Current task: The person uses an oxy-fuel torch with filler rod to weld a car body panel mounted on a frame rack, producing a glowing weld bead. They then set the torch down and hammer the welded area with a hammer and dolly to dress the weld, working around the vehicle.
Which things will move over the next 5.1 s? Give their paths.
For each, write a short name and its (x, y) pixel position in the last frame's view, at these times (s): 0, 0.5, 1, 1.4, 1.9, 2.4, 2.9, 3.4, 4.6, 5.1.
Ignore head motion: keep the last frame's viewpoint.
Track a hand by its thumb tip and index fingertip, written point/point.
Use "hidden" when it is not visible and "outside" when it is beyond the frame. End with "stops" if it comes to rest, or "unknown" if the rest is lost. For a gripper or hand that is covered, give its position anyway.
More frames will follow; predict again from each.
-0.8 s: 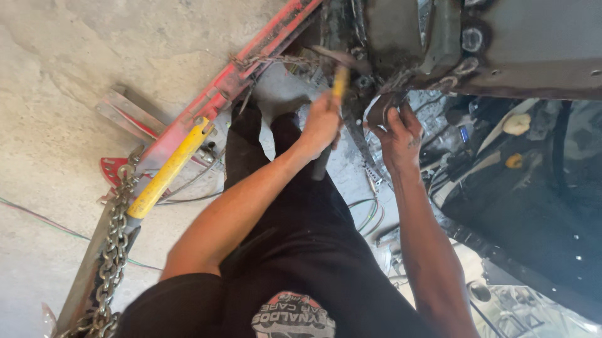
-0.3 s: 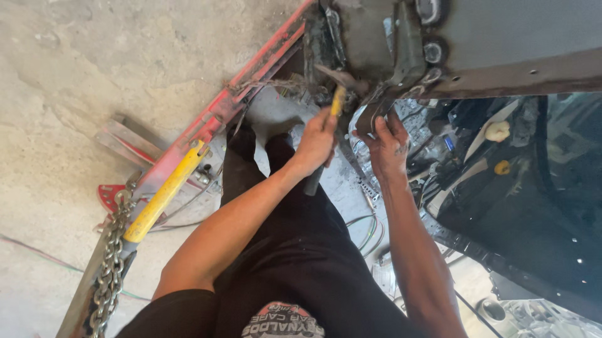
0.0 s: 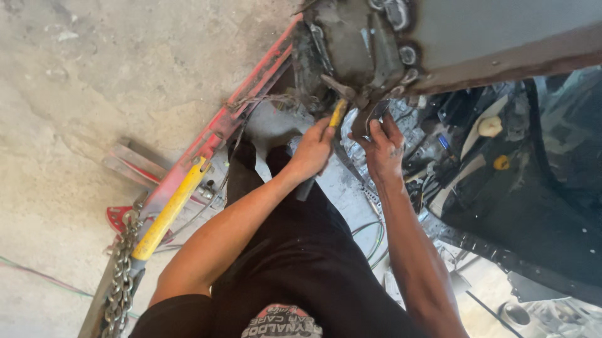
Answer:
yellow-handled body hammer: (332, 125) (322, 110) (334, 120) (330, 116) (328, 118) (244, 148) (289, 178) (370, 248) (361, 291) (338, 308)
steel dolly block: (367, 122) (369, 120) (372, 118) (370, 115) (368, 114) (332, 174) (342, 201) (366, 251) (368, 283) (342, 299)
left hand: (328, 127)/(333, 118) (321, 118)/(327, 111) (336, 116)/(341, 110) (332, 123)/(341, 116) (333, 116)/(340, 112) (262, 133)/(259, 135) (299, 186)/(298, 179) (366, 254)/(377, 240) (358, 198)/(356, 190) (354, 235)/(349, 228)
right hand: (375, 120)/(371, 106) (378, 123)/(375, 106) (379, 121)/(377, 102) (377, 119)/(373, 105) (375, 119)/(372, 102) (342, 173)/(338, 154) (354, 205)/(345, 185) (370, 258)/(366, 233) (373, 289)/(367, 282) (340, 303)/(338, 298)

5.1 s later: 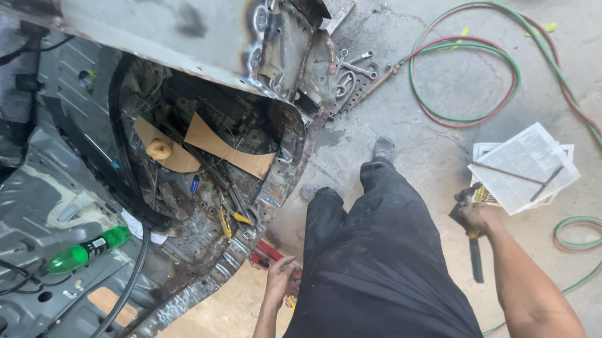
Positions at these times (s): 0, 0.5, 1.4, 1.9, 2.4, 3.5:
yellow-handled body hammer: (472, 228) (455, 197) (455, 182) (461, 175) (398, 159) (237, 111)
steel dolly block: (461, 214) (439, 178) (434, 166) (444, 173) (374, 157) hidden
left hand: (292, 267)/(294, 259) (299, 263)/(301, 254) (309, 272)/(311, 260) (321, 261)/(321, 250) (315, 267)/(315, 257) (340, 257)/(341, 249)
right hand: (460, 225)/(458, 218) (440, 176)/(443, 177) (431, 167)/(436, 169) (436, 173)/(443, 172) (378, 157)/(384, 153) (236, 127)/(228, 116)

